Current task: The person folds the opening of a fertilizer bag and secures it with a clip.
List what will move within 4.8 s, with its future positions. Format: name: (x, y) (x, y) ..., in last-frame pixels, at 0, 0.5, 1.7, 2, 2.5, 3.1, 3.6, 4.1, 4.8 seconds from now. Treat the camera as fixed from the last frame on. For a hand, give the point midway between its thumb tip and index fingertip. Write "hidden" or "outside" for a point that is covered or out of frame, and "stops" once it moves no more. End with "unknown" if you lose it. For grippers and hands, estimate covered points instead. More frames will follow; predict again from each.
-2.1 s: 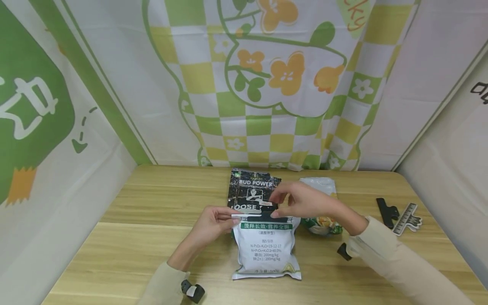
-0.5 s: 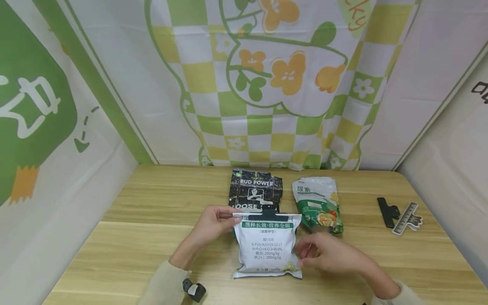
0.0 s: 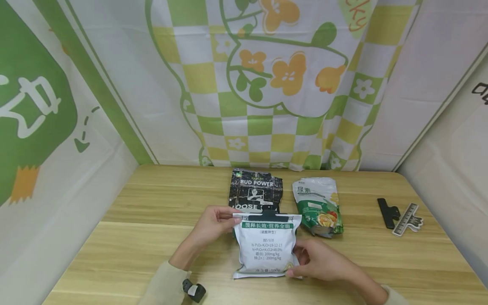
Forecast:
white fertilizer bag: (267, 246) (267, 246) (255, 235) (248, 226) (229, 213) (208, 202) (195, 193) (186, 192) (185, 195)
black bag clip: (268, 217) (268, 216) (258, 205) (250, 197) (231, 184) (211, 174) (199, 168) (192, 171) (192, 175)
left hand: (235, 217) (236, 216) (225, 204) (217, 196) (199, 187) (180, 177) (171, 170) (165, 174) (165, 179)
right hand: (280, 262) (277, 262) (271, 254) (263, 246) (244, 228) (224, 213) (209, 205) (199, 203) (194, 207)

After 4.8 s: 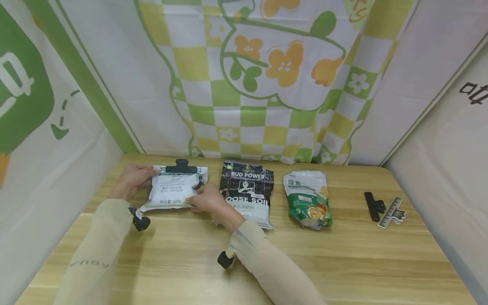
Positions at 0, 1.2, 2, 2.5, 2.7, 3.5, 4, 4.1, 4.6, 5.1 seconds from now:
black and white Loose Soil bag: (246, 194) (246, 194) (246, 194) (246, 194) (246, 194) (254, 194) (254, 194) (253, 193) (254, 192) (259, 192)
left hand: (153, 170) (151, 165) (179, 158) (204, 167) (210, 170) (217, 177) (219, 179) (218, 179) (221, 182) (223, 177)
right hand: (184, 200) (187, 195) (208, 188) (238, 185) (248, 189) (258, 200) (259, 206) (257, 208) (253, 211) (253, 214)

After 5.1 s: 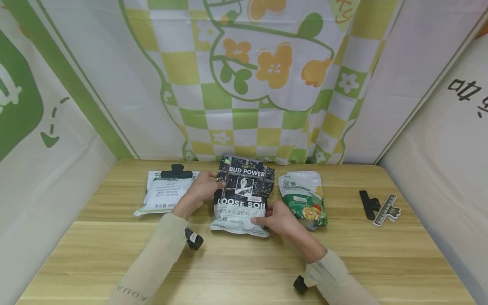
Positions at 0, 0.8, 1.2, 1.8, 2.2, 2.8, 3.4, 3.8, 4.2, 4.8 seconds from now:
black and white Loose Soil bag: (243, 196) (245, 200) (246, 206) (244, 215) (242, 219) (240, 222) (239, 216) (240, 216) stops
left hand: (218, 180) (217, 185) (217, 191) (214, 204) (210, 210) (209, 212) (214, 204) (213, 202) (212, 201) (196, 203)
right hand: (248, 216) (253, 220) (255, 220) (250, 223) (248, 224) (247, 228) (253, 207) (255, 205) (256, 200) (271, 204)

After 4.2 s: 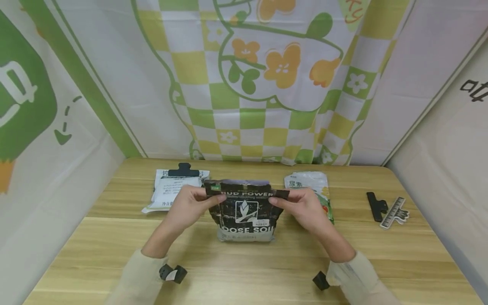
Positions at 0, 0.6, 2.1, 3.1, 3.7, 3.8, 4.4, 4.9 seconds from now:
black and white Loose Soil bag: (246, 213) (246, 211) (245, 217) (245, 219) (244, 219) (245, 222) (246, 238) (245, 240)
left hand: (219, 200) (203, 202) (217, 201) (217, 207) (217, 206) (216, 209) (217, 218) (216, 216)
right hand: (263, 200) (277, 204) (264, 203) (265, 204) (266, 200) (266, 201) (267, 212) (268, 214)

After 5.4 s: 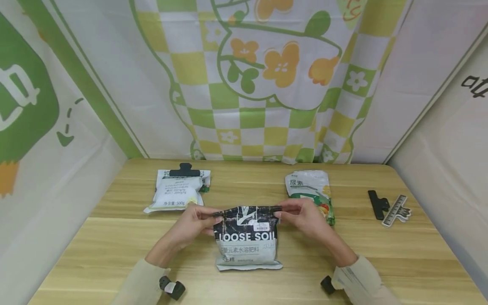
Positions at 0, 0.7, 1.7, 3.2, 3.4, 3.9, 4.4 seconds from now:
right hand: (268, 211) (272, 204) (300, 196) (367, 185) (372, 188) (374, 199) (374, 205)

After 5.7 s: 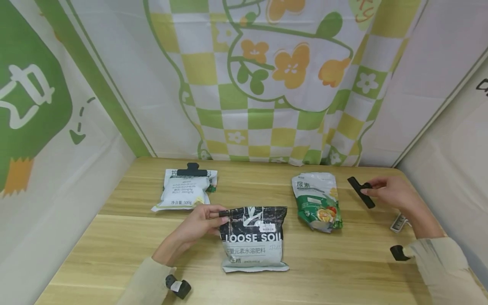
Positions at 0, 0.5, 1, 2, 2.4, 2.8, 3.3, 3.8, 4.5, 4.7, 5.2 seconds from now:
black bag clip: (362, 191) (347, 188) (329, 191) (299, 190) (288, 196) (279, 195) (267, 201) (261, 204) stops
right hand: (356, 185) (340, 183) (321, 187) (290, 186) (276, 190) (270, 192) (259, 198) (252, 201) stops

